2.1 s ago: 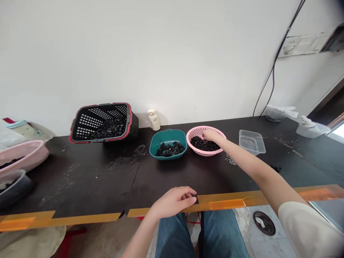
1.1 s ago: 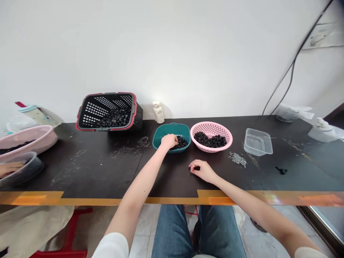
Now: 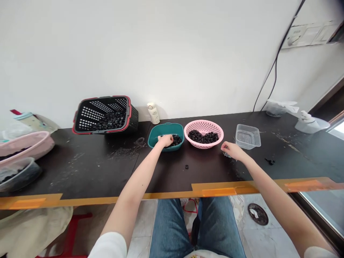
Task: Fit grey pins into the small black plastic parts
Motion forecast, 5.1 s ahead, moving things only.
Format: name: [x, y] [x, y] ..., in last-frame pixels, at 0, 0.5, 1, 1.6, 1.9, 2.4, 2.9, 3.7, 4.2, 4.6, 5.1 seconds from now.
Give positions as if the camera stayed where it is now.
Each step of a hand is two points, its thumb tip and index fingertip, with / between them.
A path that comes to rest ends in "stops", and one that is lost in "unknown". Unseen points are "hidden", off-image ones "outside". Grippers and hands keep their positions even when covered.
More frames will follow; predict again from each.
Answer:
small black plastic housing: [187, 167] [187, 167] [187, 167] [187, 167] [187, 167] [187, 159] [187, 154] stops
small black plastic insert: hidden [173, 134] [182, 153] [184, 155] [183, 152] [181, 152] [183, 155] stops
grey pin: hidden [205, 149] [185, 153] [185, 155] [185, 153] [182, 152] hidden hidden hidden hidden hidden
left hand: [173, 141]/[173, 142] [173, 136]/[174, 135] [185, 156]/[182, 153] [186, 157]/[185, 157] [184, 154]/[184, 153] [181, 154]/[181, 151] [185, 157]/[183, 155] [186, 159]/[184, 157] [186, 159]/[184, 157] [185, 158]/[184, 158] [184, 157]/[184, 151]
right hand: [223, 149]/[222, 150] [204, 152]/[205, 150] [188, 153]/[192, 153] [187, 156]/[192, 157] [188, 155]/[189, 149] [186, 161]/[184, 158] [188, 156]/[186, 151] [187, 157]/[189, 154] [187, 157]/[190, 154] [185, 159]/[189, 154] [187, 154]/[187, 152]

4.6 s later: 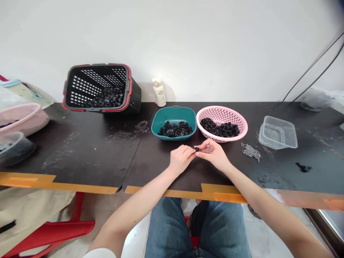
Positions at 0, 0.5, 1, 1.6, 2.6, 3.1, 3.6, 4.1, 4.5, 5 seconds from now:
left hand: [196, 153]/[195, 153] [196, 152]/[197, 145] [196, 153]/[196, 147] [196, 154]/[195, 149] [198, 153]/[197, 147] [197, 151]/[198, 146] [197, 153]/[198, 146] [197, 152]/[198, 146] stops
right hand: [198, 155]/[203, 149] [201, 149]/[200, 146] [199, 153]/[198, 148] [199, 153]/[197, 149] [202, 150]/[196, 147] [202, 151]/[196, 146] [200, 150]/[198, 148] [200, 149]/[198, 149] [201, 150]/[201, 148] [201, 151]/[210, 151]

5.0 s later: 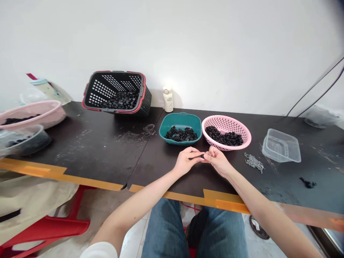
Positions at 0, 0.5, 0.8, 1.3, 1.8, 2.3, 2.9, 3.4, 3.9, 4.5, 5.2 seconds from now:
small black plastic housing: [203, 156] [201, 155] [200, 155] [200, 156] [196, 159] [190, 160] [190, 160] hidden hidden hidden hidden
small black plastic insert: [202, 156] [200, 155] [199, 155] [199, 156] [195, 159] [190, 160] [190, 160] hidden hidden hidden hidden
small black plastic insert: hidden hidden hidden hidden hidden hidden [190, 124] [211, 166] [202, 154] [204, 154] [205, 156]
grey pin: hidden hidden hidden hidden hidden hidden hidden hidden [208, 145] [207, 155] [208, 157]
left hand: [203, 159]/[205, 153] [203, 159]/[204, 153] [203, 158]/[205, 153] [199, 158]/[205, 153] [197, 159]/[198, 159] [180, 134]/[179, 131] [191, 128]/[192, 125] [216, 172]/[212, 168] [206, 157]/[202, 154] [207, 157]/[205, 155] [206, 156]/[205, 160]
right hand: [206, 156]/[214, 157] [204, 155]/[213, 158] [204, 154]/[208, 155] [201, 160]/[209, 158] [199, 159]/[199, 157] [201, 157]/[199, 155] [251, 156]/[249, 155] [246, 155]/[248, 157] [211, 149]/[208, 147] [210, 156]/[214, 157] [210, 158]/[213, 158]

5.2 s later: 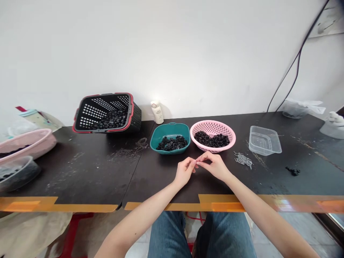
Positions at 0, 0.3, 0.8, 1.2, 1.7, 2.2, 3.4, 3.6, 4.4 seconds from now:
small black plastic housing: hidden hidden hidden [198, 133] [200, 149] [194, 157] [192, 158] stops
left hand: [196, 162]/[197, 166] [194, 160]/[197, 168] [194, 161]/[195, 161] [193, 161]/[195, 163] [196, 163]/[193, 161] stops
right hand: [199, 163]/[202, 163] [198, 165]/[200, 161] [198, 137]/[201, 138] [196, 135]/[199, 135] [202, 151]/[197, 145] [197, 156]/[195, 156] [195, 158]/[192, 155] [195, 159]/[192, 155] [193, 163]/[191, 158]

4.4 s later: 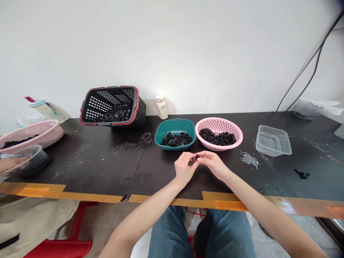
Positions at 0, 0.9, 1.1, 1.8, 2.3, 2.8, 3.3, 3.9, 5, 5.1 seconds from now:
small black plastic housing: [197, 156] [199, 156] [199, 157] [199, 158] [199, 158] [199, 158] [197, 161] [198, 164] hidden hidden
small black plastic insert: hidden hidden hidden hidden hidden hidden hidden [181, 135] [197, 154] [197, 154]
left hand: [199, 160]/[196, 157] [198, 160]/[197, 154] [198, 161]/[198, 155] [197, 161]/[198, 155] [198, 162]/[200, 156] [200, 161]/[200, 155] [202, 165]/[199, 159] [181, 137]/[181, 134] [194, 155]/[192, 153] [192, 161]/[193, 165]
right hand: [198, 160]/[196, 155] [201, 157]/[198, 153] [201, 157]/[198, 154] [202, 158]/[199, 156] [201, 158]/[209, 159] [201, 158]/[208, 158] [200, 160]/[200, 157] [196, 160]/[197, 160] [201, 154]/[199, 151] [200, 155]/[199, 152]

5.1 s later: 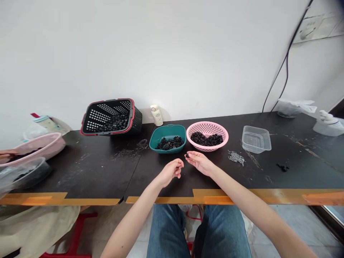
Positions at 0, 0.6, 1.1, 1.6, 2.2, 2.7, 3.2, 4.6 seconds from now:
small black plastic insert: [187, 156] [185, 158] [184, 165] [184, 163] [196, 163] [192, 162] [185, 158] [190, 157]
grey pin: hidden hidden hidden hidden hidden [227, 156] [187, 154] [191, 156]
left hand: [182, 161]/[182, 165] [186, 160]/[187, 167] [186, 160]/[185, 169] [184, 164]/[185, 163] [199, 164]/[197, 165] [193, 163]/[191, 162] [183, 156]/[187, 163] [190, 157]/[191, 160]
right hand: [189, 156]/[188, 153] [188, 155]/[185, 156] [186, 164]/[184, 161] [185, 165]/[182, 162] [231, 155]/[232, 155] [228, 156]/[230, 159] [188, 155]/[188, 153] [193, 158]/[194, 153]

